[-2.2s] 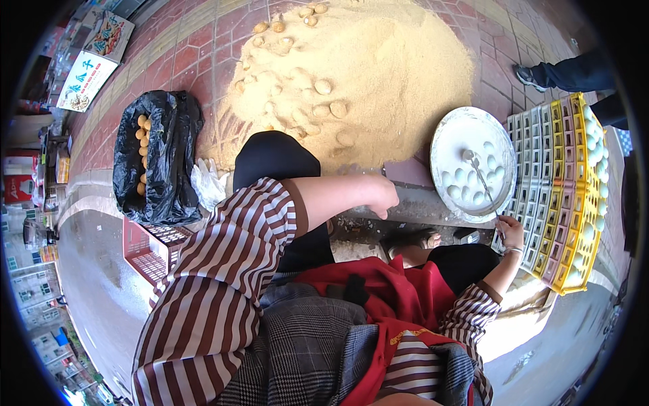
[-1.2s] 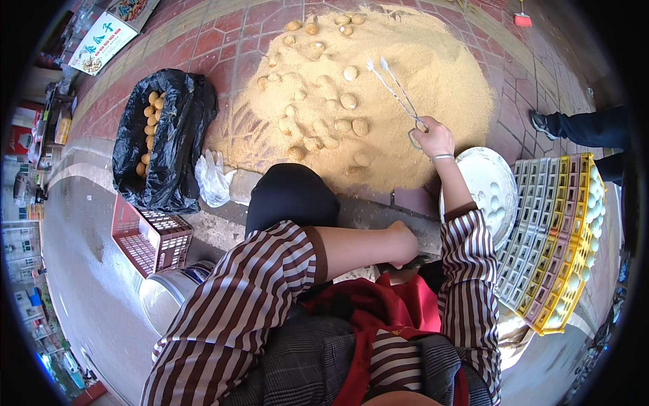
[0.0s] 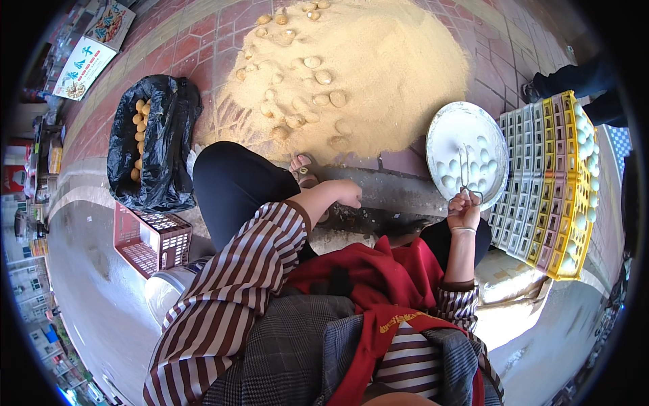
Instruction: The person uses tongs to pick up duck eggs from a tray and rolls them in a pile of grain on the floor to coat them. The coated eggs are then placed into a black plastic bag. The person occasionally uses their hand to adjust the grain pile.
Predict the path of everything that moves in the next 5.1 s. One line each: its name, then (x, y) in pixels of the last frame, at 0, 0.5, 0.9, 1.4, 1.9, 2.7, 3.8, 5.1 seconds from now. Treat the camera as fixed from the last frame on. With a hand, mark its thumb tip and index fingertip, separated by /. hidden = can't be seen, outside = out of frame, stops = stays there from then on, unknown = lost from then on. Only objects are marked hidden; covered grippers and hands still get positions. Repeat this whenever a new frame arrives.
metal tongs: (464, 171) (473, 169) (471, 167) (471, 162) (472, 159) stops
left hand: (358, 208)/(357, 199) (387, 160)/(381, 156) (374, 101)/(377, 110) (347, 101)/(343, 102) (379, 99)/(371, 100) (310, 136)/(316, 133) (301, 123)/(294, 126) (300, 125)/(299, 117)
right hand: (471, 191)/(464, 189) (479, 202)/(472, 195) (482, 200)/(474, 193) (482, 198)/(474, 190) (483, 197)/(477, 190) (481, 190)/(476, 183) stops

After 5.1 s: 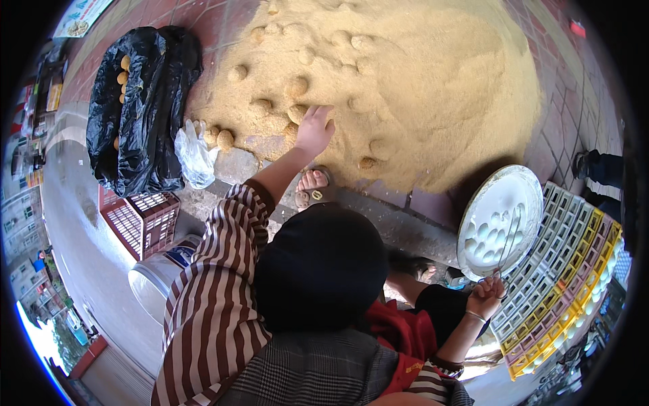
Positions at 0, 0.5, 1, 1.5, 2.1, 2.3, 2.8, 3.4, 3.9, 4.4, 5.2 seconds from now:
left hand: (324, 123)/(326, 112) (317, 70)/(313, 70) (394, 99)/(393, 86) (365, 101)/(361, 89) (355, 90)/(355, 82) (347, 105)/(347, 96) (348, 99)/(356, 69) (432, 185)/(447, 183) (460, 185)/(458, 152) (416, 175)/(432, 153) (322, 83)/(324, 81)
right hand: (500, 280)/(498, 269) (499, 280)/(496, 269) (498, 278)/(496, 269) (500, 282)/(498, 271) (499, 279)/(497, 271) (500, 275)/(499, 270) (499, 268)/(496, 266) (499, 259)/(497, 257) (500, 260)/(498, 256) (501, 271)/(498, 269) (501, 272)/(497, 262)

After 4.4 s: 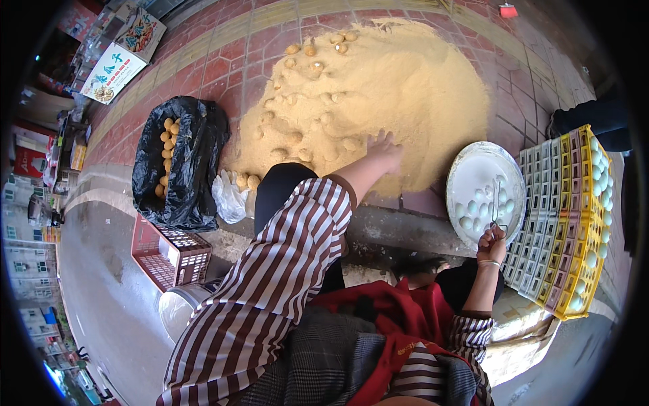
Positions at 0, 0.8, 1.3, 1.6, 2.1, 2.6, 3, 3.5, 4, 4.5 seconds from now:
metal tongs: (496, 205) (487, 190) (489, 195) (490, 196) (494, 201) (499, 198) stops
duck egg: (338, 97) (338, 97) (338, 97) (330, 96) (318, 93) (303, 95) stops
left hand: (390, 166)/(398, 151) (319, 134)/(320, 133) (360, 123)/(352, 120) (332, 101)/(326, 104) (344, 106)/(338, 102) (360, 104)/(360, 93) (349, 118)/(351, 112) (341, 107)/(338, 101) (348, 81)/(343, 78) (357, 95)/(349, 87)

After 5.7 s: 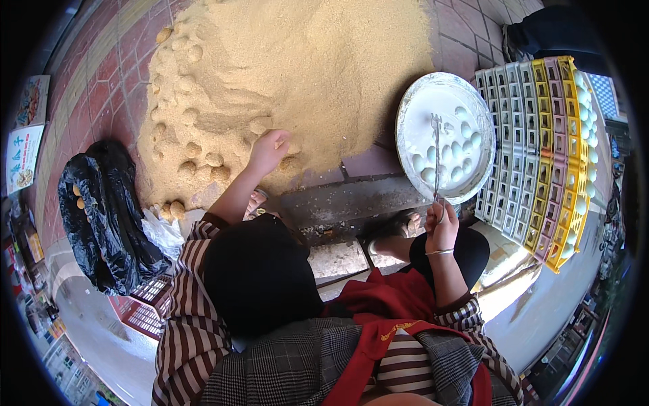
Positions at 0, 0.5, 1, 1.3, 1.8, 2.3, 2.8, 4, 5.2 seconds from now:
metal tongs: (437, 160) (419, 142) (413, 145) stops
left hand: (288, 143)/(287, 134) (302, 174)/(301, 165) (297, 177)/(296, 176) (288, 168)/(288, 167) (308, 148)/(310, 148) (303, 157)/(301, 157) (312, 155)/(310, 156) (302, 179)/(307, 182) (283, 171)/(284, 173)
right hand: (436, 203)/(436, 196) (407, 176)/(415, 170) (342, 133)/(353, 120) (317, 111)/(320, 115) (286, 130)/(284, 124) (306, 112)/(310, 107) (295, 112)/(292, 113) (329, 123)/(333, 121) (338, 126)/(339, 123)

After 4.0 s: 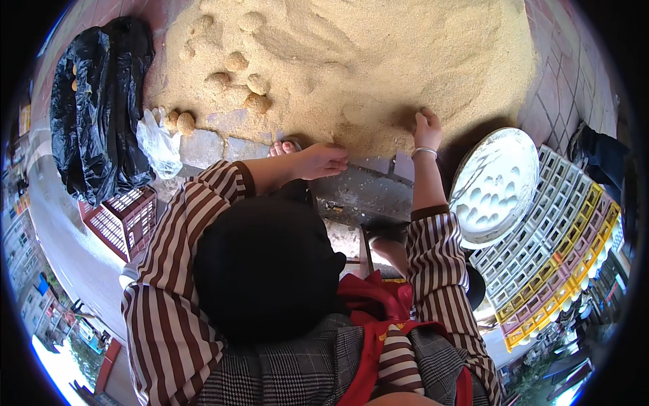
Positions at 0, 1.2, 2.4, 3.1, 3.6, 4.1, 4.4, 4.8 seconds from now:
left hand: (345, 150)/(347, 154) (334, 135)/(331, 136) (438, 37)/(409, 34) (402, 138)/(397, 139) (386, 84)/(420, 37) (387, 11)/outside (459, 39)/(452, 23) (468, 129)/(446, 124)
right hand: (404, 110)/(406, 108) (407, 115)/(409, 113) (382, 96)/(379, 94) (398, 196)/(390, 155) (379, 102)/(376, 98) (435, 28)/(439, 18) (419, 86)/(420, 79) (441, 127)/(430, 124)

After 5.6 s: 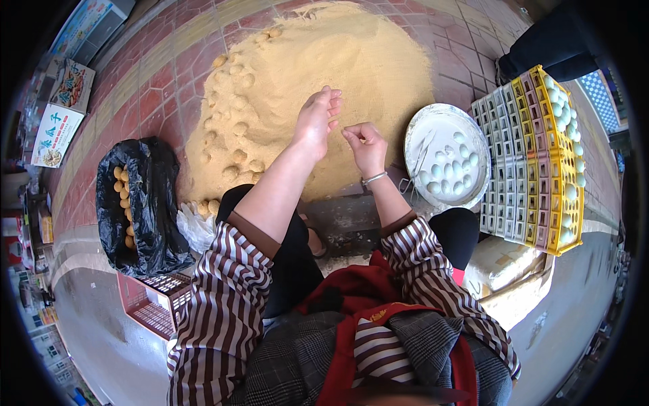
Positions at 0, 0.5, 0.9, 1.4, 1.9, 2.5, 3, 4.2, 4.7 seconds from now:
metal tongs: (419, 160) (419, 160) (419, 160) (419, 160) (419, 160) (419, 160) (419, 160) (441, 156) (444, 167)
left hand: (324, 88)/(338, 94) (313, 79)/(324, 83) (309, 76)/(315, 79) (314, 78)/(322, 80) (318, 78)/(322, 79) (336, 100)/(337, 106) (360, 123)/(353, 107) (395, 230)/(395, 222) (395, 242)/(396, 229)
right hand: (345, 133)/(350, 133) (367, 146)/(378, 149) (356, 90)/(361, 84) (340, 179)/(341, 177) (347, 105)/(349, 102) (348, 112)/(333, 114) (356, 130)/(337, 131) (447, 171)/(441, 173) (448, 190)/(443, 189)

